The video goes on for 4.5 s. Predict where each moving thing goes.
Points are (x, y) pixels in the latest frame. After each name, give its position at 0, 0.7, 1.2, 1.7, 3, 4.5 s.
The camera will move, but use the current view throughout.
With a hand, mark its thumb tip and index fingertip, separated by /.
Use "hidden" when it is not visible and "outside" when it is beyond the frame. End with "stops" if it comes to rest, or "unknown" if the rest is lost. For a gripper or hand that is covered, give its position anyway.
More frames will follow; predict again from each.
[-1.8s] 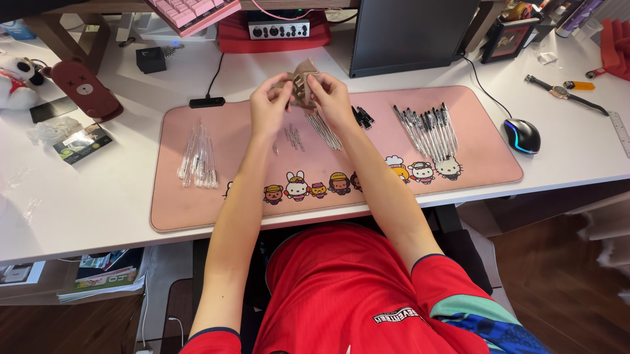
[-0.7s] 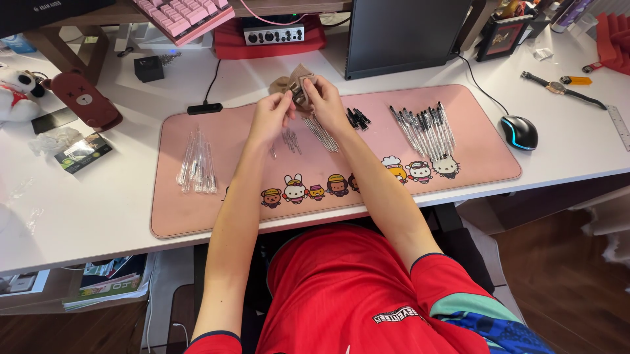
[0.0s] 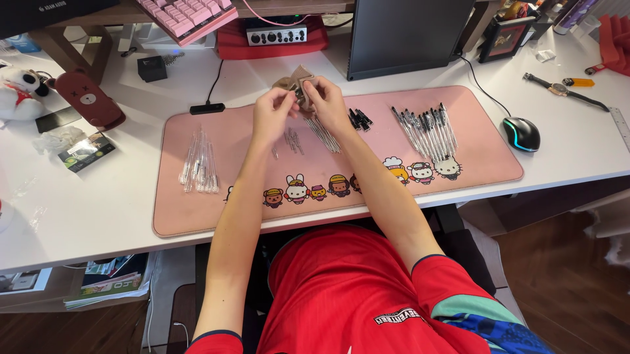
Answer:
clear pen barrel with refill: (275, 153) (275, 153) (275, 153) (275, 153) (272, 141) (277, 115)
black pen grip tip: hidden hidden (293, 84) (286, 79) hidden (315, 80)
left hand: (293, 91)/(296, 98) (296, 95)/(294, 89) (292, 88)/(290, 83) (280, 82)/(278, 78) (271, 103)/(261, 99) (284, 92)/(287, 90)
right hand: (305, 81)/(305, 95) (301, 82)/(301, 94) (306, 77)/(305, 89) (314, 79)/(315, 76) (312, 81)/(310, 75) (322, 74)/(323, 70)

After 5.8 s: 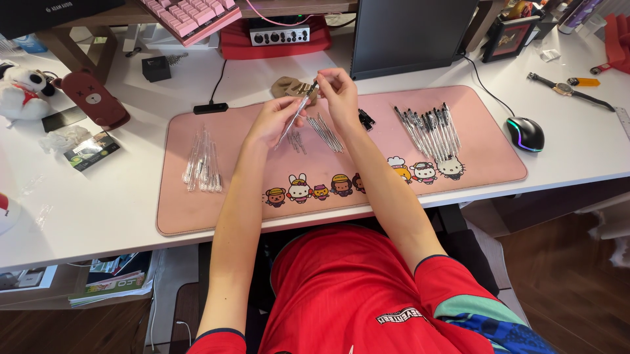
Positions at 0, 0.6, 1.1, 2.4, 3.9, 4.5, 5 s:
clear pen barrel with refill: (292, 120) (292, 121) (290, 121) (284, 121) (300, 112) (300, 104) (302, 93)
black pen grip tip: (314, 86) (312, 89) (307, 91) (297, 95) (311, 84) (310, 78) (313, 83)
right hand: (319, 75)/(319, 71) (319, 79)/(318, 78) (310, 82)/(311, 82) (297, 91)/(294, 86) (306, 88)/(312, 80) (303, 89)/(313, 69) (316, 78)/(317, 73)

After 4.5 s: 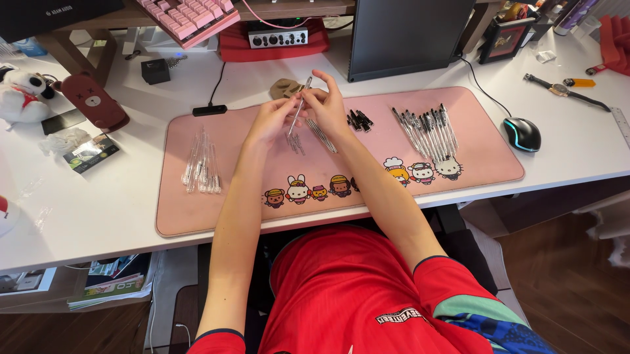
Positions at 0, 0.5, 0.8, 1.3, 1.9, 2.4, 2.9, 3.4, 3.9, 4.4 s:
clear pen barrel with refill: (299, 106) (301, 96) (306, 86) (276, 89) (293, 95) (286, 81) (288, 82) (283, 87) (279, 87) (272, 87)
black pen grip tip: (309, 81) (312, 86) (330, 81) (295, 105) (276, 104) (264, 81) (264, 84) (259, 86) (254, 86) (248, 81)
left hand: (297, 98)/(304, 103) (298, 100)/(298, 98) (283, 90)/(282, 86) (270, 81)/(275, 80) (270, 82)/(291, 91) (249, 75)/(282, 74) (250, 77)/(277, 76) (265, 80)/(277, 81) stops
right hand: (302, 91)/(311, 71) (314, 80)/(316, 76) (323, 76)/(325, 80) (304, 84)/(298, 94) (314, 78)/(310, 85) (315, 77)/(307, 78) (312, 79)/(306, 81) (304, 87)/(299, 83) (303, 89)/(298, 83) (304, 88)/(292, 84)

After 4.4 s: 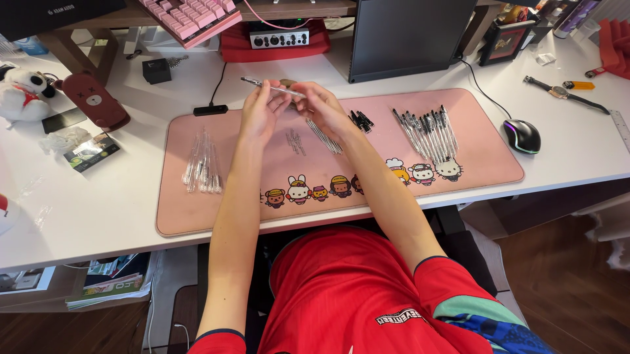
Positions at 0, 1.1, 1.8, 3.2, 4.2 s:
clear pen barrel with refill: (274, 88) (305, 81) (278, 89) (289, 94) (378, 86)
black pen grip tip: (250, 81) (324, 75) (299, 96) (307, 101) hidden
left hand: (265, 80)/(278, 81) (277, 84)/(281, 83) (258, 79)/(266, 79) (268, 81)/(275, 81) (298, 100)/(299, 99)
right hand: (306, 89)/(294, 84) (326, 73)/(324, 82) (308, 95)/(290, 82) (317, 86)/(291, 88) (373, 92)/(380, 90)

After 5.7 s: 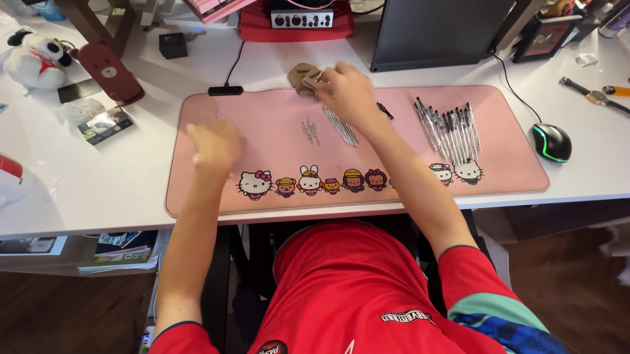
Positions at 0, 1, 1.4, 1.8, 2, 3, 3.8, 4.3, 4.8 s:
brown paper pouch of pen parts: (305, 79) (338, 71) (336, 63) (331, 62) (331, 50) (324, 59) (335, 64) (337, 70) (337, 70)
clear empty pen barrel: hidden (314, 52) (325, 59) (327, 60) (334, 53) hidden (336, 83) (312, 77) (291, 54)
left hand: (236, 142)/(228, 144) (303, 66)/(307, 68) (317, 71)/(313, 67) (322, 73)/(318, 69) (327, 71)/(324, 66) (332, 90)/(327, 82) (336, 92)/(335, 84) (329, 77)/(327, 68) (299, 61)/(308, 63)
right hand: (319, 93)/(326, 81) (344, 58)/(341, 59) (332, 61)/(328, 59) (324, 63)/(321, 62) (327, 61)/(320, 63) (343, 55)/(336, 61) (358, 57)/(351, 61) (351, 58)/(349, 69) (352, 57)/(351, 70)

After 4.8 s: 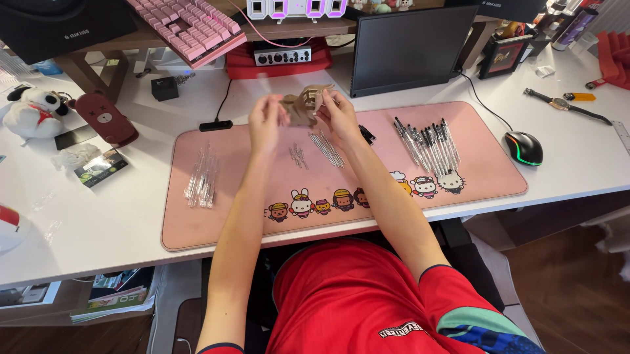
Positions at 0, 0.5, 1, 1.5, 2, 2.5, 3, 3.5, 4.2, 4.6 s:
clear empty pen barrel: (265, 91) (300, 97) (304, 99) (315, 109) (312, 100) (317, 107) (314, 109) (312, 115) stops
left hand: (273, 96)/(282, 98) (295, 104)/(292, 109) (303, 109)/(296, 104) (311, 120)/(310, 118) (307, 117)/(304, 115) (311, 123)/(306, 119) stops
right hand: (323, 89)/(323, 101) (297, 104)/(293, 106) (304, 102)/(299, 112) (325, 91)/(317, 98) (314, 97)/(307, 104) (328, 87)/(318, 92) (324, 91)/(316, 95) (328, 88)/(325, 95) (325, 90)/(318, 100) (330, 89)/(326, 99)

